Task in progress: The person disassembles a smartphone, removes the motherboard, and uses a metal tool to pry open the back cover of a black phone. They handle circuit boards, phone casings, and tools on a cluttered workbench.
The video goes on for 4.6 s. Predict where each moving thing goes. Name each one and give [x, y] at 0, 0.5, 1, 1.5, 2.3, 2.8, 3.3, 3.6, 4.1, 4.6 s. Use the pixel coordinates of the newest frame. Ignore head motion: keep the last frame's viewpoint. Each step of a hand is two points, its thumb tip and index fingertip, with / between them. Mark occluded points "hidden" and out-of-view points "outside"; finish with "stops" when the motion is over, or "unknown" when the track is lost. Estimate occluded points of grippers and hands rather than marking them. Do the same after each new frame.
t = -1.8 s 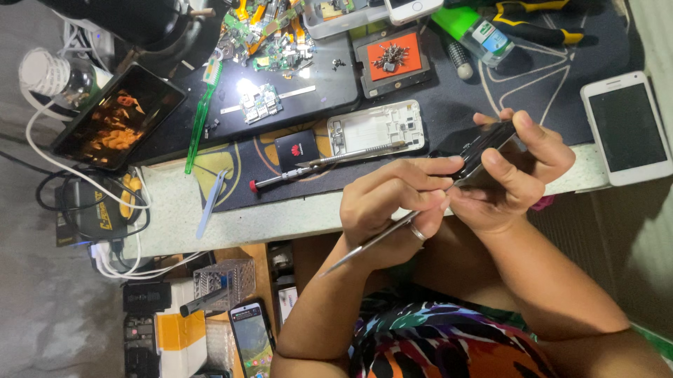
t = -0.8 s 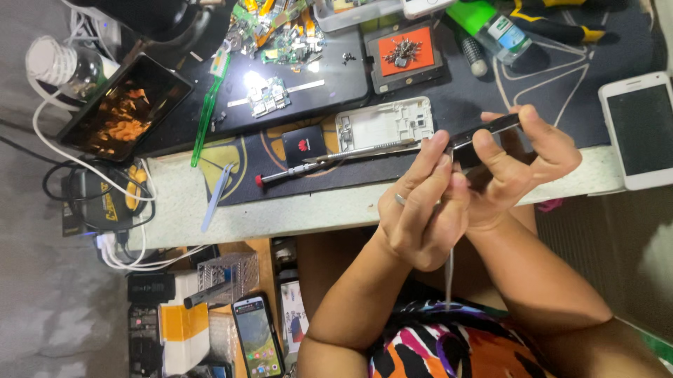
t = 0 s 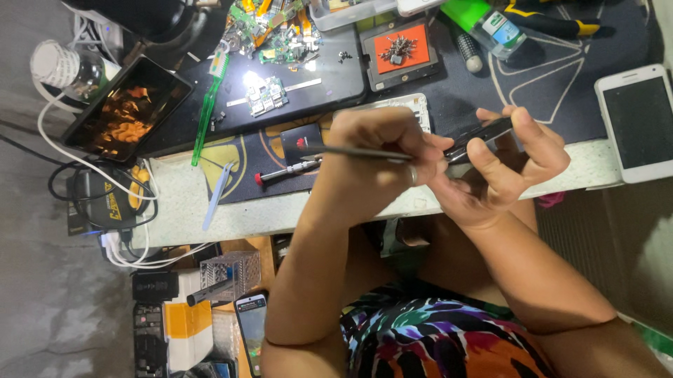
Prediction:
black smartphone: [484, 145] [481, 139] [493, 140] [530, 104] [535, 104] [536, 106] [542, 104] [515, 116] [510, 128] [504, 130]
metal pry tool: [370, 153] [355, 124] [372, 150] [405, 177] [450, 181] [464, 189] [476, 196] [495, 208] [502, 198] [506, 200]
left hand: [432, 163]/[415, 161] [439, 154]/[420, 150] [453, 158]/[440, 147] [461, 140]/[459, 131] [509, 137]/[496, 138] [534, 136]/[522, 137] [535, 137]/[527, 138] [521, 155]/[512, 156] [524, 143]/[508, 158] [529, 142]/[513, 155]
right hand: [418, 154]/[471, 148] [432, 155]/[467, 145] [450, 152]/[501, 133] [554, 99]/[607, 86] [577, 91]/[579, 89] [567, 100]/[572, 93] [552, 105]/[575, 93] [535, 105]/[555, 111] [543, 112]/[514, 113] [552, 103]/[509, 118]

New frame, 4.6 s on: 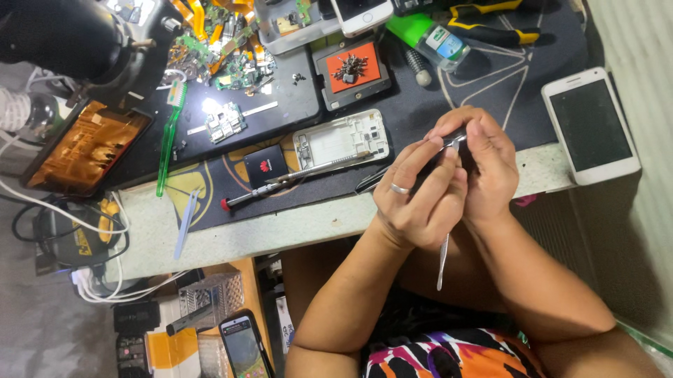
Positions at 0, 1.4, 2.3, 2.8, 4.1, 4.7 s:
metal pry tool: [448, 218] [342, 204] [418, 226] [406, 222] [402, 230] [368, 218]
left hand: [462, 163]/[450, 175] [396, 165]/[380, 168] [432, 172]/[418, 198] [433, 170]/[419, 186] [410, 181]/[397, 207] [403, 168]/[386, 179]
right hand: [482, 123]/[448, 137] [474, 124]/[457, 136] [474, 124]/[458, 137] [473, 124]/[460, 135] [475, 120]/[464, 134] [463, 124]/[459, 129]

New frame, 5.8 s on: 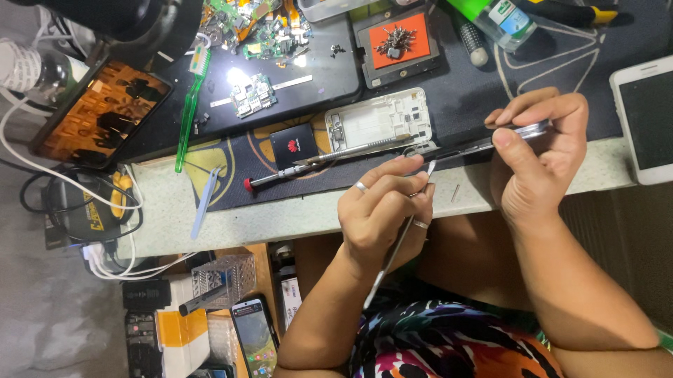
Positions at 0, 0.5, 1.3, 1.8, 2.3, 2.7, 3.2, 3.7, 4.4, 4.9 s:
black smartphone: [484, 143] [486, 142] [496, 142] [492, 133] [491, 130] [490, 128] [487, 133] stops
metal pry tool: [401, 235] [429, 225] [434, 244] [426, 250] [433, 248] [406, 243] [419, 248] [423, 245] [389, 226] [354, 172]
left hand: [430, 183]/[418, 201] [434, 173]/[420, 210] [440, 181]/[424, 217] [445, 186]/[428, 216] [439, 180]/[427, 211] [440, 173]/[420, 198] [435, 182]/[423, 210] [435, 180]/[416, 214] [426, 159]/[405, 188] [418, 167]/[395, 174]
right hand: [496, 129]/[527, 120] [498, 128]/[529, 124] [505, 130]/[568, 117] [513, 115]/[561, 106] [515, 111]/[557, 106] [513, 111]/[556, 105] [513, 109]/[552, 103] [513, 106]/[556, 102] [513, 107]/[555, 106] [509, 113]/[551, 107]

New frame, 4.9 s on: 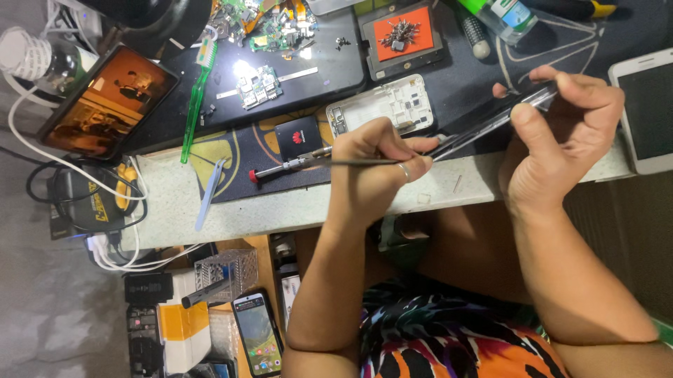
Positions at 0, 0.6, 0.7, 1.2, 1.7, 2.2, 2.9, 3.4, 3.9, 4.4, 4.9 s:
black smartphone: [492, 121] [490, 114] [493, 112] [481, 149] [453, 170] [437, 164] [435, 153] [442, 152] [442, 157] stops
metal pry tool: [363, 162] [351, 179] [351, 187] [399, 264] [399, 281] [421, 273] [358, 238] [378, 251] [412, 247] stops
left hand: [426, 157]/[404, 164] [394, 161]/[376, 164] [395, 163]/[380, 166] [445, 205]/[428, 212] [433, 210]/[426, 217] [429, 197]/[423, 208] [405, 192]/[389, 202] [427, 190]/[411, 193] [442, 176]/[434, 185] [443, 172]/[432, 190] [441, 164]/[434, 180]
right hand: [518, 104]/[560, 98] [521, 94]/[559, 86] [524, 95]/[561, 84] [455, 165]/[555, 158] [415, 194]/[479, 199] [408, 195]/[451, 203] [408, 176]/[477, 130] [410, 174]/[465, 125] [423, 170]/[459, 135] [430, 168]/[455, 138] [428, 167]/[444, 142]

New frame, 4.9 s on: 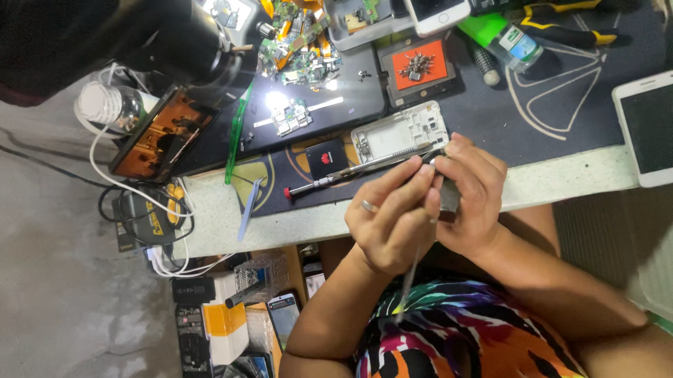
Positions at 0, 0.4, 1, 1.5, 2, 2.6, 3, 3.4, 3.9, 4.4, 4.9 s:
black smartphone: [440, 173] [430, 162] [439, 159] [431, 151] [446, 54] [462, 32] [470, 12] [463, 9] [458, 13] [452, 19] [442, 28]
metal pry tool: [415, 250] [399, 244] [361, 203] [333, 197] [377, 197] [388, 155] [367, 131] [412, 120] [424, 124] [427, 124] [424, 133]
left hand: [437, 179]/[431, 194] [424, 180]/[412, 196] [400, 191]/[385, 190] [375, 171]/[364, 174] [413, 136]/[392, 159] [422, 117]/[402, 127] [412, 62]/[396, 70] [446, 53]/[433, 63] [445, 44]/[427, 77] [441, 57]/[423, 91] [438, 62]/[429, 77]
right hand: [431, 180]/[442, 158] [414, 187]/[429, 167] [413, 189]/[423, 186] [417, 190]/[442, 171] [459, 92]/[454, 44] [433, 94]/outside [431, 71]/outside [429, 81]/outside [426, 73]/outside [427, 69]/outside [424, 79]/[473, 5]

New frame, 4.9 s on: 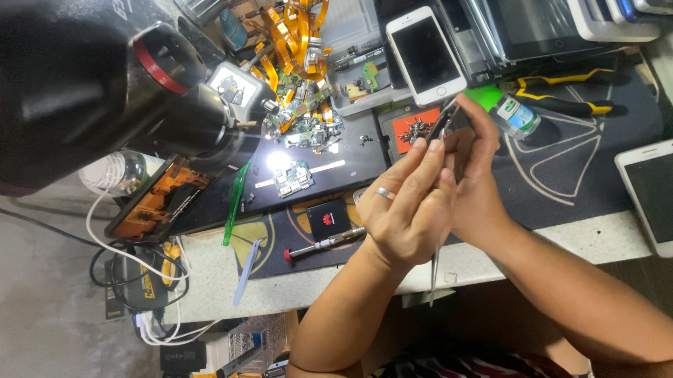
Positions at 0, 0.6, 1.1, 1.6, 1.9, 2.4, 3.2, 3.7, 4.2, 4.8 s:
black smartphone: [444, 124] [458, 129] [466, 136] [451, 135] [446, 136] [447, 135] [492, 130] [495, 134] [491, 132] [492, 138]
metal pry tool: [437, 226] [431, 228] [433, 233] [459, 228] [410, 229] [376, 211] [393, 232] [400, 240] [394, 232] [440, 255]
left hand: [447, 165]/[439, 177] [453, 166]/[437, 186] [459, 169]/[425, 203] [454, 183]/[435, 208] [438, 160]/[419, 187] [430, 161]/[401, 183] [447, 184]/[413, 199] [457, 184]/[416, 209] [447, 182]/[412, 203] [456, 185]/[427, 221]
right hand: [430, 164]/[471, 108] [426, 165]/[481, 104] [427, 172]/[486, 115] [434, 164]/[477, 121] [422, 171]/[469, 113] [405, 195]/[467, 112] [451, 154]/[527, 100] [463, 151]/[525, 104] [469, 136]/[539, 99] [470, 153]/[536, 115]

